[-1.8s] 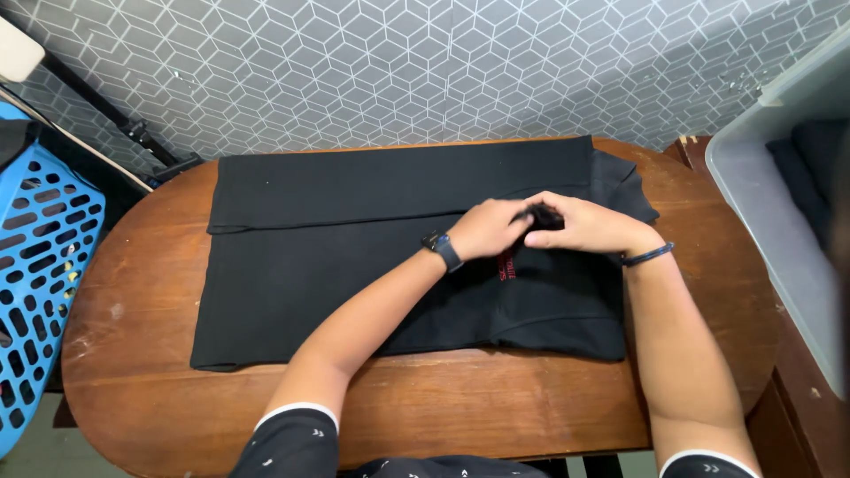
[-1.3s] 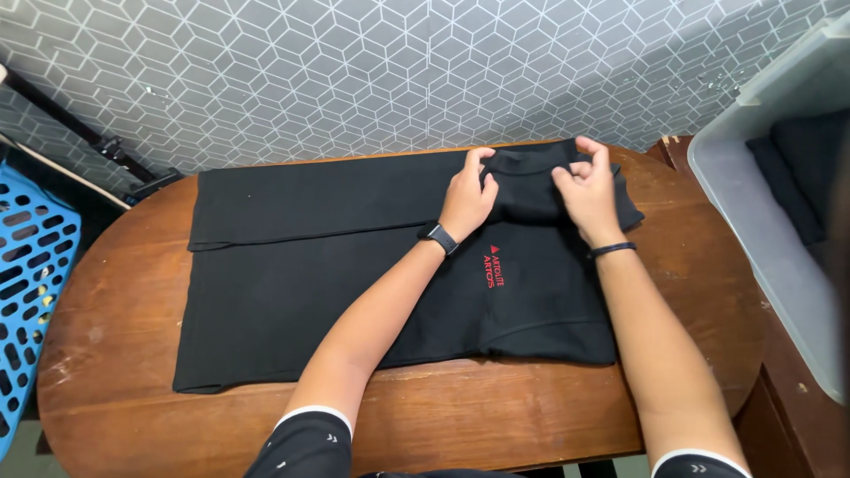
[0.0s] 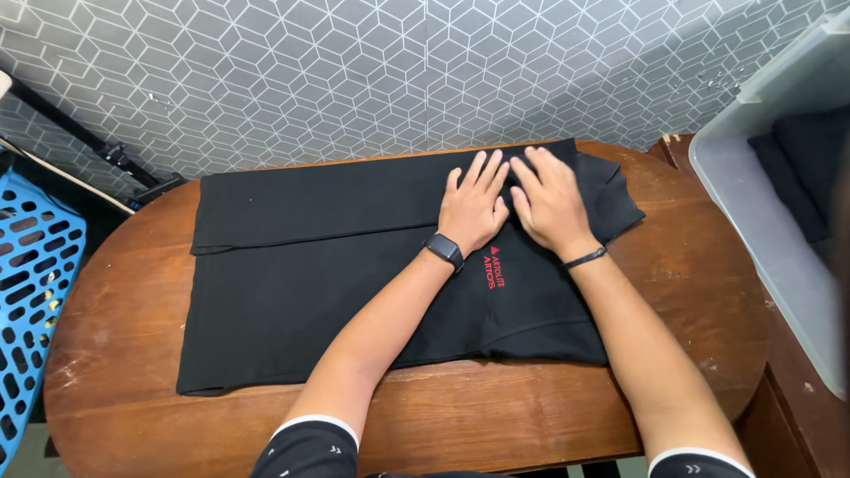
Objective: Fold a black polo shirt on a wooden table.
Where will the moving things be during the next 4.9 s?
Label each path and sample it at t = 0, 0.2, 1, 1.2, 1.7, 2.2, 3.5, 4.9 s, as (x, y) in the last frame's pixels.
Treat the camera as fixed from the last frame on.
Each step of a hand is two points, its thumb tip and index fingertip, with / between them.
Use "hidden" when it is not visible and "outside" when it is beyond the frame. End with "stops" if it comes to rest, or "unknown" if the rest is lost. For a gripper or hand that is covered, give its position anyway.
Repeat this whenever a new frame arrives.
left hand: (501, 200)/(502, 163) (501, 208)/(504, 173) (509, 208)/(507, 174) (507, 207)/(507, 175) (507, 205)/(501, 169) (362, 190)/(339, 160) (317, 264)/(318, 251) (252, 306)/(251, 304)
right hand: (514, 192)/(518, 160) (514, 202)/(520, 168) (525, 197)/(540, 162) (522, 193)/(537, 162) (514, 200)/(528, 158) (514, 202)/(528, 162) (521, 210)/(535, 205) (581, 331)/(578, 277)

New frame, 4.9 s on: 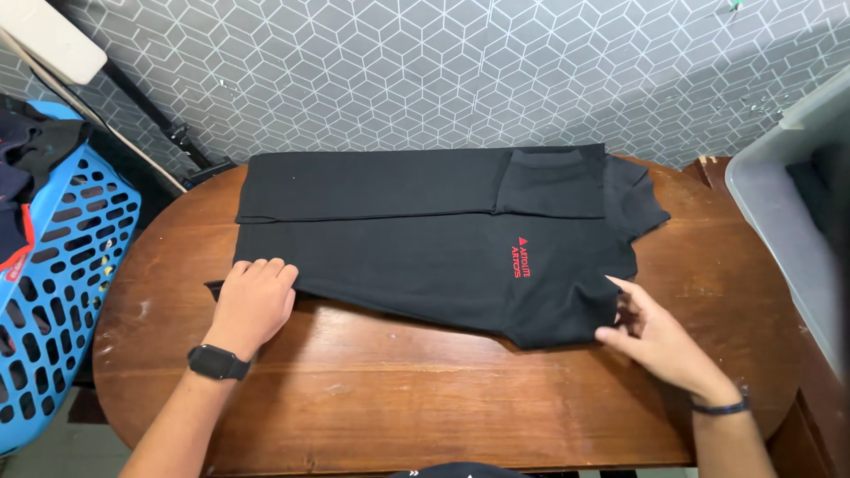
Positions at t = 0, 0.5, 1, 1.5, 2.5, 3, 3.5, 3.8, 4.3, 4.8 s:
black polo shirt: (434, 239) (444, 214) (447, 195) (442, 191) (442, 188) stops
left hand: (286, 285)/(285, 282) (283, 236)/(279, 232) (282, 165)/(280, 166) (276, 165)/(272, 152) (425, 188)/(422, 169) (424, 190)/(421, 169) (444, 213)/(444, 174) (440, 210)/(438, 170) (302, 196)/(293, 167) (278, 200)/(278, 196)
right hand: (602, 329)/(601, 277) (642, 239)/(650, 204) (611, 137)/(610, 127) (586, 133)/(585, 127) (639, 205)/(645, 204) (620, 205)/(628, 200) (541, 186)/(545, 161) (531, 182)/(544, 167) stops

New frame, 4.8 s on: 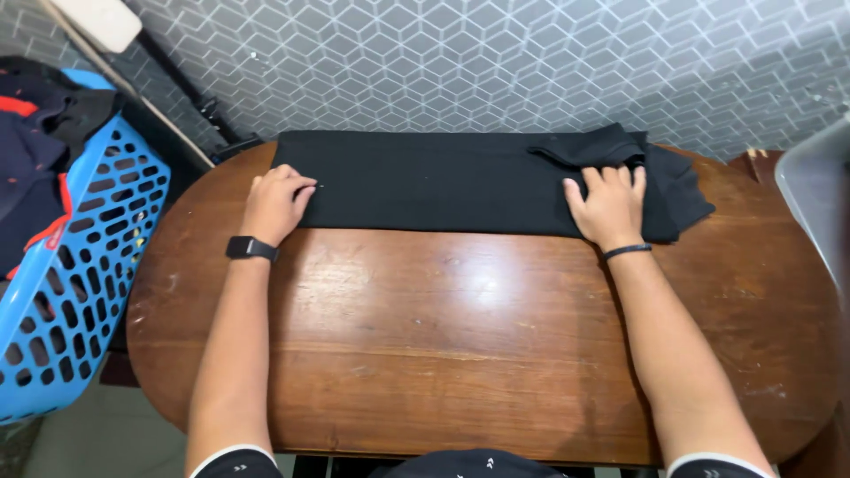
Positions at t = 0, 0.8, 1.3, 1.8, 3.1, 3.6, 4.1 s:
left hand: (309, 186)/(309, 182) (317, 178)/(311, 179) (276, 154)/(281, 162) (324, 190)/(316, 188) (329, 202)/(317, 163) (343, 189)/(326, 157) (350, 179)/(337, 154)
right hand: (568, 180)/(586, 173) (346, 200)/(338, 179) (347, 197)/(338, 176) (348, 198)/(331, 179) (332, 159)/(343, 159) (440, 169)/(437, 159) (498, 193)/(504, 162)

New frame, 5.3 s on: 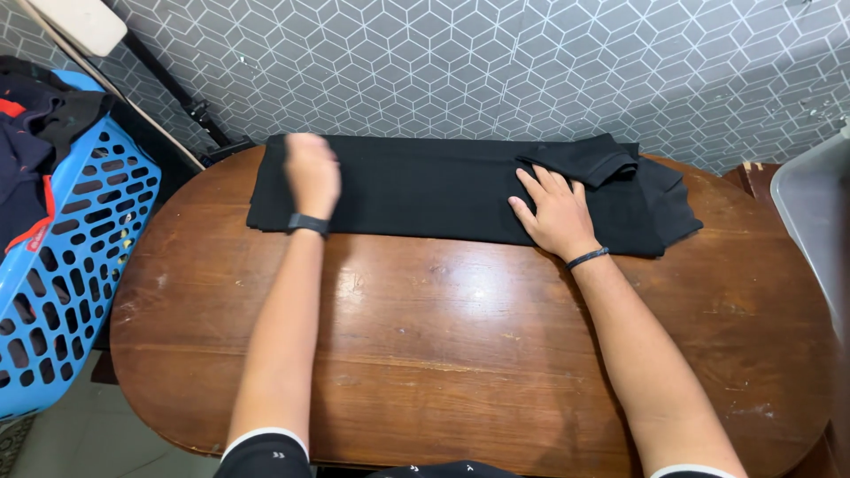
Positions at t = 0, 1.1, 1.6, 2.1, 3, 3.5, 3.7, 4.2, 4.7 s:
left hand: (311, 139)/(316, 144) (457, 218)/(449, 174) (521, 204)/(531, 186) (532, 194)/(538, 186) (529, 200)/(540, 191) (535, 203)/(545, 190) (540, 209)/(548, 198) (550, 211)/(548, 202) (538, 196)/(539, 186)
right hand: (513, 201)/(520, 172) (593, 174)/(611, 167) (578, 184)/(580, 168) (586, 197)/(583, 176) (613, 188)/(606, 180) (618, 192)/(628, 164) (610, 195)/(628, 175) (611, 206)/(612, 173) (606, 217)/(619, 168)

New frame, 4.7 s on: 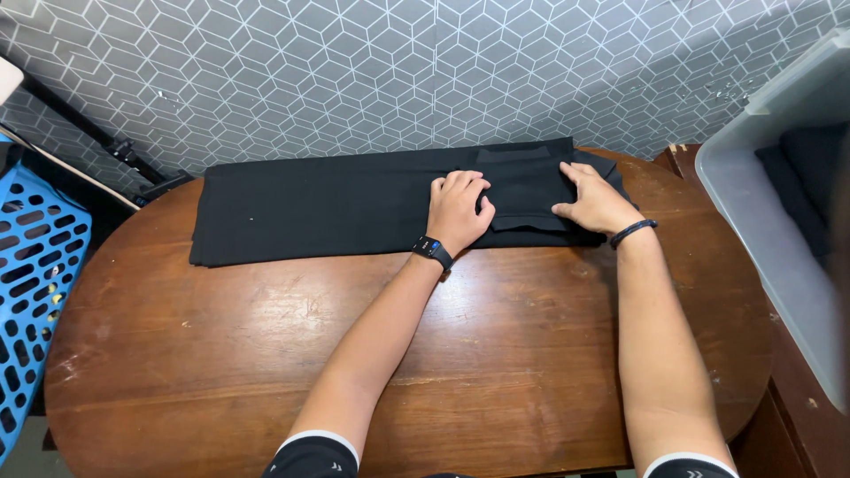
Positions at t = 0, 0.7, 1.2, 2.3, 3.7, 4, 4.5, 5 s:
black polo shirt: (404, 202) (404, 201) (404, 201) (404, 201) (413, 201) (415, 205) (410, 227) (412, 221)
left hand: (487, 197)/(486, 187) (494, 211)/(486, 180) (494, 212)/(490, 177) (494, 212)/(487, 175) (222, 197)/(196, 202) (216, 200)/(201, 205) (201, 222)/(191, 205) (214, 223)/(192, 206)
right hand: (555, 210)/(562, 161) (506, 194)/(510, 166) (506, 195)/(521, 161) (506, 183)/(522, 143) (495, 203)/(513, 166) (496, 206)/(513, 168) (497, 226)/(510, 186) (498, 219)/(510, 181)

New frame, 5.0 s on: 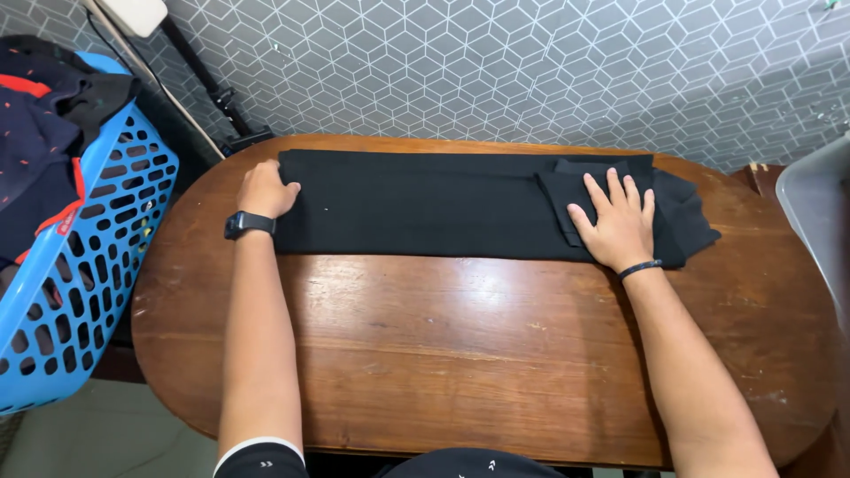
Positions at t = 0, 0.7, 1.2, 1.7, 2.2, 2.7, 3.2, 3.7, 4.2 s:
black polo shirt: (475, 206) (474, 206) (502, 201) (501, 202) (544, 197) (575, 203) (576, 203) (493, 202) (484, 199)
left hand: (296, 185)/(277, 167) (297, 177)/(283, 160) (362, 145)/(347, 124) (363, 161)/(371, 166) (372, 163)/(377, 168) (402, 177)/(399, 180) (482, 196)/(464, 206) (408, 168)/(399, 172) (551, 265)/(532, 260)
right hand: (570, 211)/(587, 176) (472, 191)/(474, 164) (379, 161)/(372, 168) (377, 197)/(385, 173) (531, 183)/(526, 149) (639, 184)/(672, 163) (638, 175)/(650, 178) (595, 180)/(594, 176) (557, 176)/(572, 178)

